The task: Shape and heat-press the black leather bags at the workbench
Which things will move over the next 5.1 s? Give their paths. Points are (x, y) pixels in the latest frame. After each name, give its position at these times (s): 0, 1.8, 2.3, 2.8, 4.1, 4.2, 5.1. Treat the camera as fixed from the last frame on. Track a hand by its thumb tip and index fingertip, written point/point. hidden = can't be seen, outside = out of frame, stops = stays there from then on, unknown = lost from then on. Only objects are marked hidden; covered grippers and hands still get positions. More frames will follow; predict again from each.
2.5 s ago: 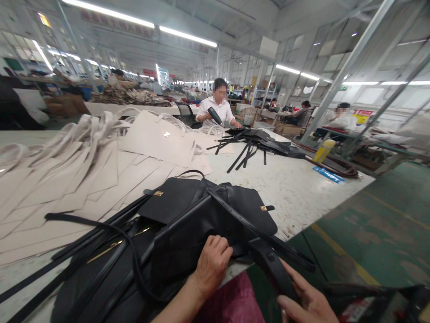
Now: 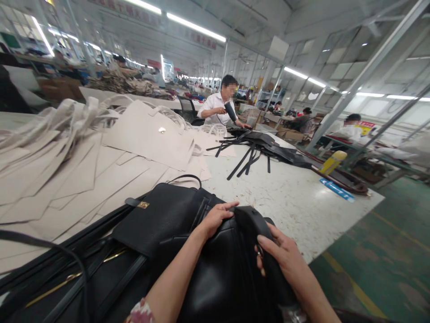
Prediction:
black nozzle tool with hose: (263, 244) hidden hidden (266, 259) (281, 259) (280, 257) (275, 249)
black leather bag with gold clasp: (218, 269) (227, 277) (227, 275) (224, 276) (230, 281) stops
left hand: (236, 218)/(241, 204) (242, 233)/(250, 218) (241, 233)/(251, 220) (245, 232)/(253, 214) (244, 232)/(253, 222) (245, 233)/(253, 221) (244, 238)/(255, 227)

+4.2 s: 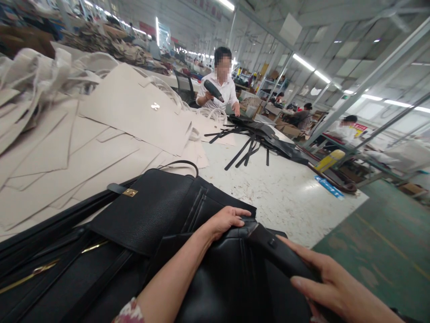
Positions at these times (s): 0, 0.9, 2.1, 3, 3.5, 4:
black nozzle tool with hose: (284, 257) (278, 248) (282, 272) hidden hidden (286, 308)
black leather bag with gold clasp: (225, 276) (227, 274) (227, 277) (233, 279) (232, 288) (229, 301)
left hand: (244, 228)/(253, 215) (243, 233)/(255, 221) (249, 234)/(257, 224) (248, 235)/(257, 227) (249, 243)/(256, 234) (250, 252)/(248, 253)
right hand: (294, 279)/(274, 236) (282, 250)/(275, 229) (298, 301)/(281, 257) unknown

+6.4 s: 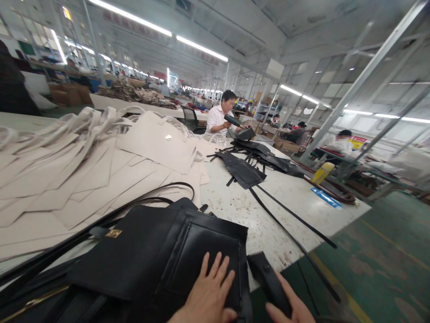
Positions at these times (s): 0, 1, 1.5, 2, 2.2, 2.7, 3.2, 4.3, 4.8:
black nozzle tool with hose: hidden (267, 189) (251, 185) (267, 199) (277, 221) (261, 252) (256, 242) (272, 296) (251, 238)
black leather bag with gold clasp: (165, 260) (173, 235) (173, 239) (173, 242) (173, 244) (176, 250) (174, 250) (169, 243) (170, 244)
left hand: (233, 314)/(236, 270) (250, 250)/(248, 246) unknown

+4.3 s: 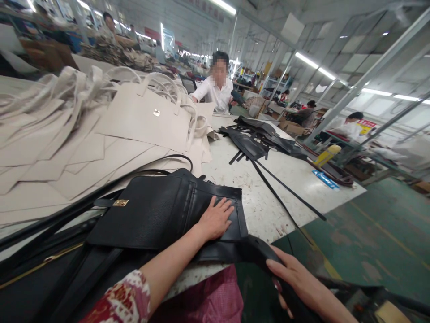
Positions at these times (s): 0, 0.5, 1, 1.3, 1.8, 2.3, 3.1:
black nozzle tool with hose: (269, 260) (251, 212) (257, 234) (250, 206) (270, 275) (273, 261) hidden
black leather bag with gold clasp: (171, 214) (173, 214) (171, 214) (170, 214) (171, 215) (172, 216) (169, 223)
left hand: (232, 222)/(235, 209) (230, 222)/(231, 198) (229, 222)/(229, 197) (231, 222)/(231, 197) (233, 223)/(231, 205) (211, 220)/(219, 208) (169, 227)/(180, 208)
right hand: (266, 259)/(259, 243) (246, 203)/(244, 205) (255, 229)/(252, 224) (241, 196)/(240, 197) (277, 286)/(268, 260) (274, 263)/(269, 243) unknown

